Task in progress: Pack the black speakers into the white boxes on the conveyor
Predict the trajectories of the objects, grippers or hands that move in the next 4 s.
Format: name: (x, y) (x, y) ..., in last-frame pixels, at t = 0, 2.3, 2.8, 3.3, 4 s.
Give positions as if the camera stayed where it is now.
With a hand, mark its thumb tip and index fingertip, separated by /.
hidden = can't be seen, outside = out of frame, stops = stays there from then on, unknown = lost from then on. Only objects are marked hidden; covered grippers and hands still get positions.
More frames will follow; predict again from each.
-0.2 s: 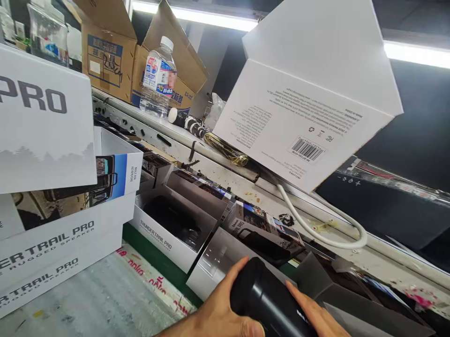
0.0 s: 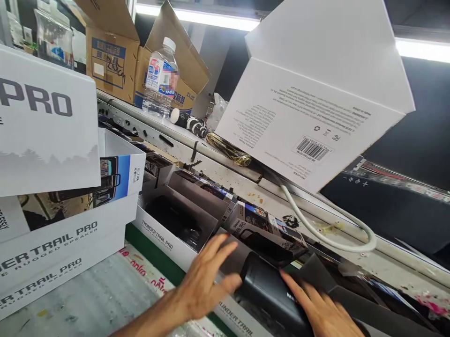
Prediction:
black speaker: (273, 296) (237, 258) (237, 259) (227, 259) (231, 247)
clear plastic insert: hidden outside outside (322, 333) (287, 274)
left hand: (241, 282)/(236, 245) (237, 273)/(237, 262) (236, 273)/(235, 260) (237, 289)/(249, 255) (234, 265)/(242, 229)

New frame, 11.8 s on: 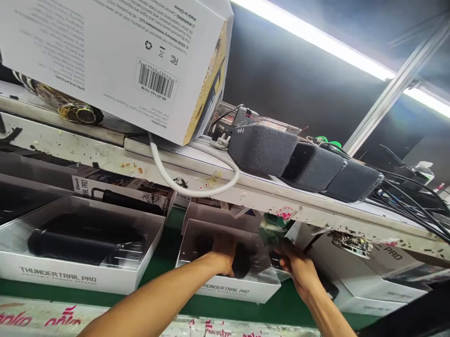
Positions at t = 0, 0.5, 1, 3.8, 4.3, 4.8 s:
black speaker: (224, 254) (228, 243) (224, 249) (196, 256) stops
clear plastic insert: (275, 241) (277, 247) hidden (232, 259) (232, 259) hidden
white open box tray: (359, 290) (359, 290) (359, 290) (323, 274) (322, 275) hidden
printed box lid: (362, 255) (362, 255) (362, 255) (349, 249) (343, 249) (402, 283)
left hand: (240, 278)/(239, 243) (231, 260)/(233, 228) (224, 271)/(229, 234) unknown
right hand: (282, 244)/(282, 244) (290, 258)/(288, 256) unknown

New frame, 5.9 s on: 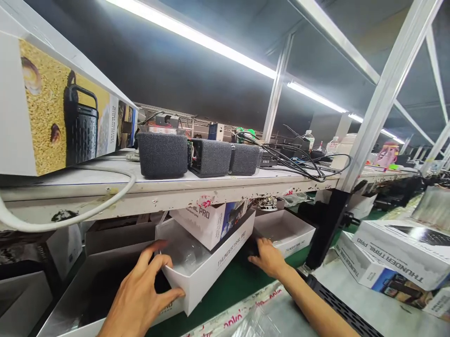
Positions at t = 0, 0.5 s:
black speaker: (259, 256) (262, 270)
right hand: (255, 256)/(258, 241) (253, 274)/(258, 248)

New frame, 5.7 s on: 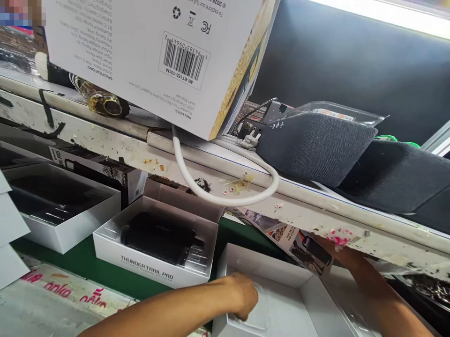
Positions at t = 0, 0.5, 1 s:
white open box tray: (280, 300) (275, 290) (264, 299)
left hand: (245, 316)/(245, 307) (225, 316)/(223, 313) (221, 311)/(216, 313)

